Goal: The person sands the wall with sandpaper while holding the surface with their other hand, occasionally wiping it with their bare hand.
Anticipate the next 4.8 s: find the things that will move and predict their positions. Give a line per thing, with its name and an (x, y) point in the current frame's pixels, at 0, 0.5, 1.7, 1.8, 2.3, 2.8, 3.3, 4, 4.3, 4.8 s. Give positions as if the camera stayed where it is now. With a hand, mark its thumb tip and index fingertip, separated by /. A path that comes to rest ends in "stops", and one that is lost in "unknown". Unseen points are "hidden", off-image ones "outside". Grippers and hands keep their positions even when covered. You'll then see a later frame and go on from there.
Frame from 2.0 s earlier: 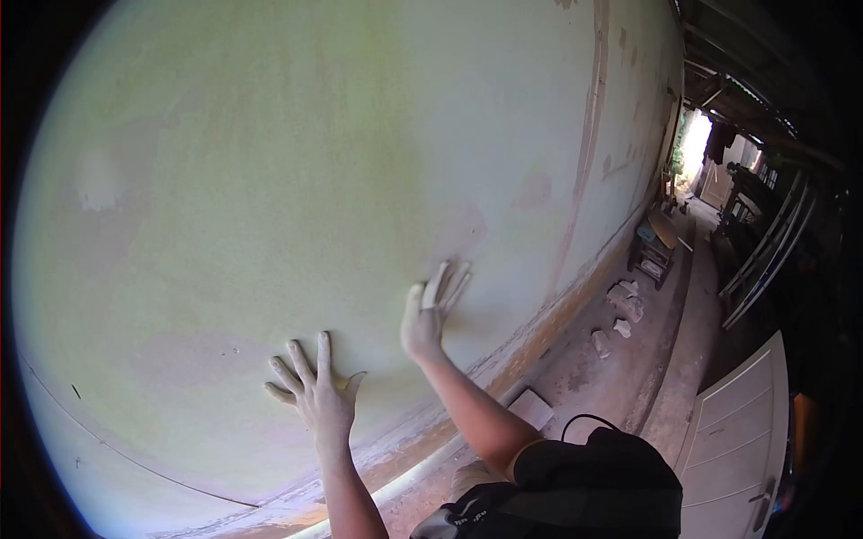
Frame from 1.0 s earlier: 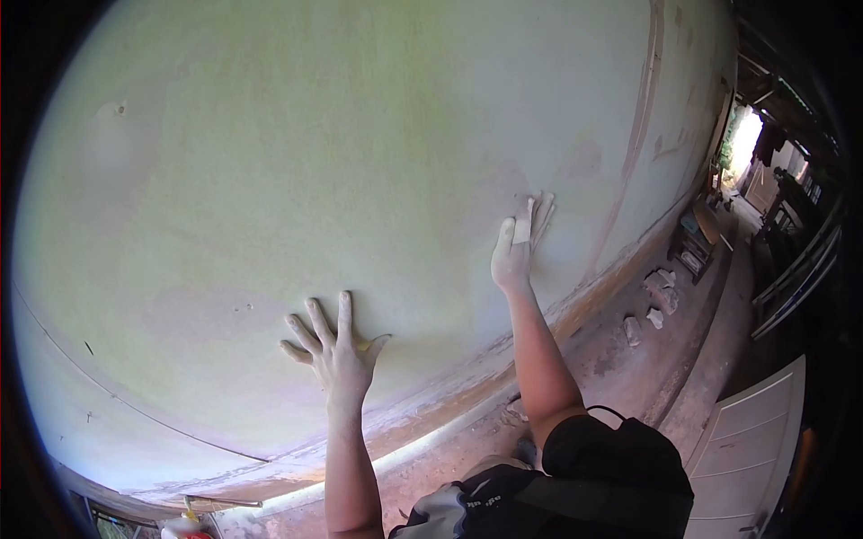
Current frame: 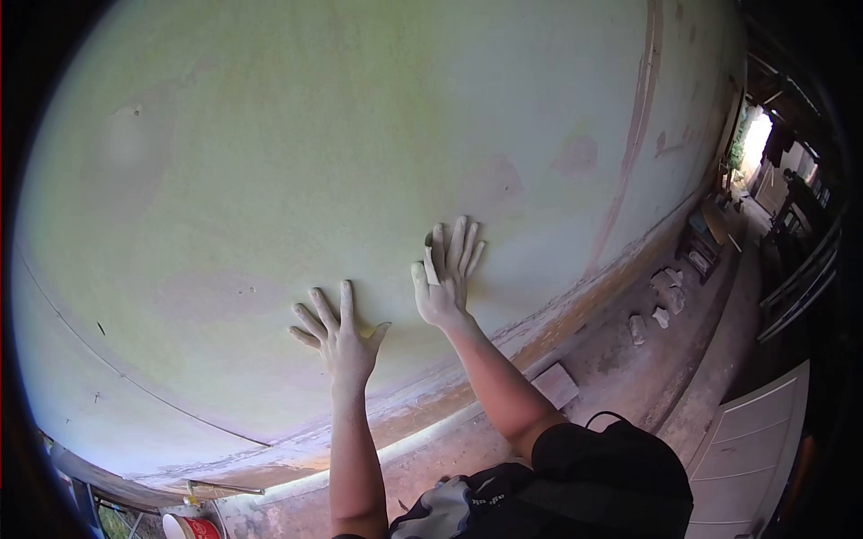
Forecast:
folded piece of sandpaper: (431, 261) (491, 235) (588, 215) (560, 219) (598, 222) (593, 190) (591, 251) (595, 242) (590, 215) (595, 218)
right hand: (423, 259)/(444, 219) (471, 232)/(504, 206) (582, 204)/(589, 204) (549, 211)/(568, 204) (592, 211)/(594, 213) (589, 178)/(602, 185) (593, 243)/(595, 245) (596, 234)/(603, 237) (584, 214)/(591, 201) (597, 218)/(599, 208)

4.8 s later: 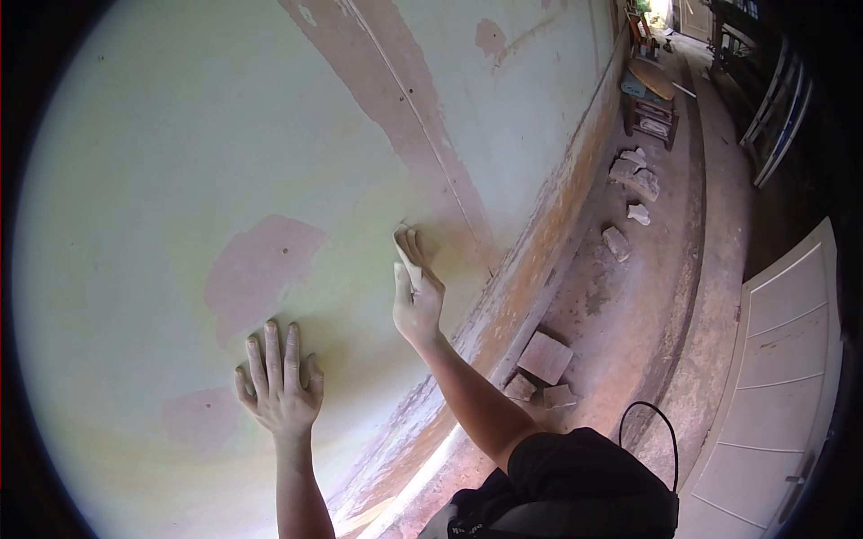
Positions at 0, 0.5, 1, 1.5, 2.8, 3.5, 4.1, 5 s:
folded piece of sandpaper: (410, 261) (426, 246) (483, 274) (433, 259) (381, 302) (466, 215) (441, 237) (350, 307)
left hand: (302, 356)/(289, 327) (301, 356)/(289, 330) (299, 358)/(289, 338) (296, 356)/(291, 337) (209, 350)/(190, 324) (245, 370)/(230, 334) (226, 416)/(206, 389) (236, 396)/(217, 368)
right hand: (411, 260)/(411, 239) (415, 247)/(418, 228) (479, 273)/(479, 276) (420, 268)/(421, 248) (363, 305)/(382, 265) (450, 214)/(464, 203) (415, 239)/(433, 208) (326, 305)/(368, 261)

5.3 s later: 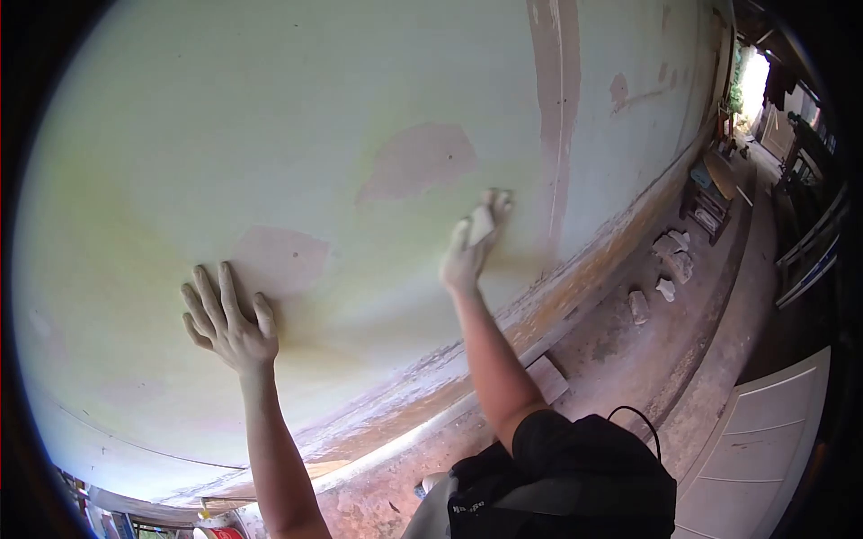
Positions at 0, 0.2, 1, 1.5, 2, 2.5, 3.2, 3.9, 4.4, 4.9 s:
folded piece of sandpaper: (480, 224) (536, 209) (446, 254) (520, 214) (548, 215) (492, 228) (419, 271) (489, 248) (375, 306) (332, 333)
left hand: (251, 292)/(219, 263) (254, 301)/(212, 278) (269, 305)/(223, 296) unknown
right hand: (467, 217)/(491, 191) (524, 200)/(541, 192) (427, 257)/(452, 221) (505, 206)/(529, 194) (527, 207)/(543, 201) (472, 228)/(493, 200) (400, 268)/(427, 234) (464, 244)/(467, 248) (354, 309)/(386, 278) (316, 328)/(350, 299)

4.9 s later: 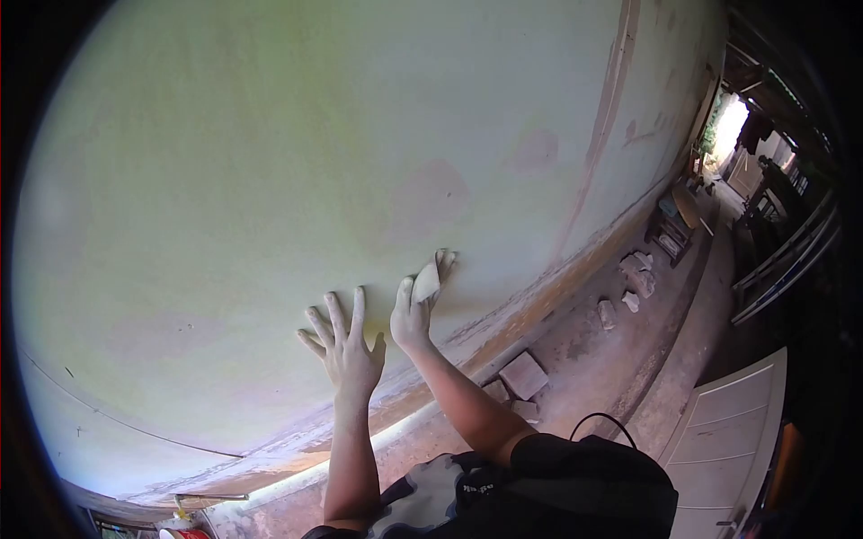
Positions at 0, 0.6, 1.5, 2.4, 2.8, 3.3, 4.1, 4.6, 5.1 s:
folded piece of sandpaper: (426, 282) (486, 263) (538, 249) (542, 269) (524, 274) (517, 291) (529, 288) stops
left hand: (381, 342)/(359, 292) (432, 289)/(398, 247) (472, 268)/(460, 223) (473, 273)/(469, 225) (479, 273)/(472, 226) (479, 270)/(479, 224) (502, 262)/(517, 245) (521, 248)/(532, 241) (518, 253)/(528, 245)
right hand: (412, 276)/(447, 252) (478, 256)/(502, 246) (536, 239)/(543, 242) (544, 258)/(539, 267) (520, 264)/(528, 268) (513, 281)/(519, 284) (528, 283)/(517, 293) (531, 281)/(527, 281) (527, 285)/(525, 281)

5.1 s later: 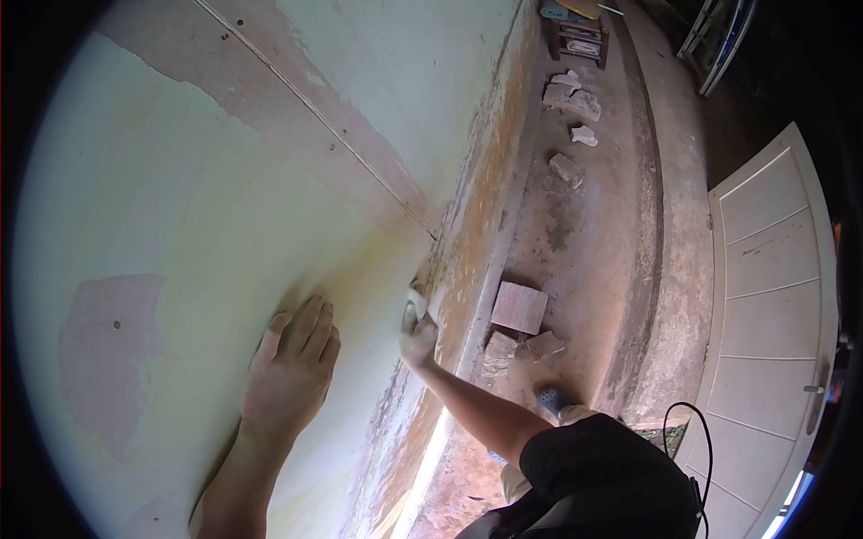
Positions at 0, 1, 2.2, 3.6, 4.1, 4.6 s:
folded piece of sandpaper: (417, 300) (419, 293) (432, 265) (413, 292) (425, 270) (414, 301)
left hand: (321, 357)/(325, 332) (332, 361)/(335, 335) (341, 364)/(343, 336) (343, 362)/(344, 334) (343, 361)/(344, 336) (300, 438)/(298, 418)
right hand: (411, 305)/(407, 293) (413, 300)/(412, 288) (425, 270)/(423, 280) (404, 301)/(404, 287) (416, 283)/(418, 293) (406, 313)/(410, 321)

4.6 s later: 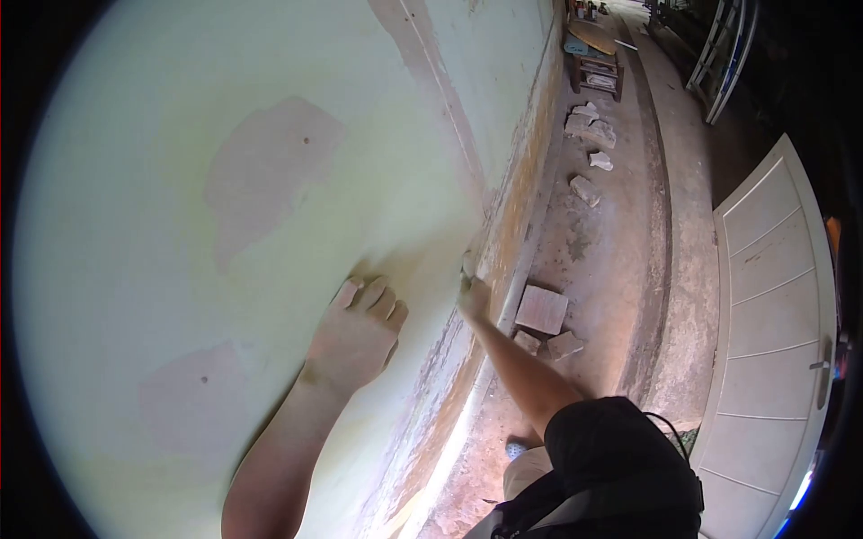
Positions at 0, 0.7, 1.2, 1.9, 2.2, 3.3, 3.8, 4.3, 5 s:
folded piece of sandpaper: (468, 264) (447, 313) (453, 303) (447, 313) (468, 269) (470, 273) (453, 306) (441, 331) (457, 305)
left hand: (386, 330)/(391, 307) (381, 345)/(390, 325) (386, 345)/(393, 322) (391, 347)/(396, 323) (394, 345)/(397, 326) (395, 349)/(399, 328) (396, 349)/(399, 328) (397, 352)/(399, 329) (400, 355)/(403, 332)
right hand: (460, 273)/(462, 283) (442, 324)/(438, 323) (447, 309)/(446, 299) (442, 321)/(442, 306) (464, 274)/(460, 289) (467, 276)/(463, 283) (448, 311)/(450, 297) (436, 337)/(435, 324) (450, 311)/(457, 296)

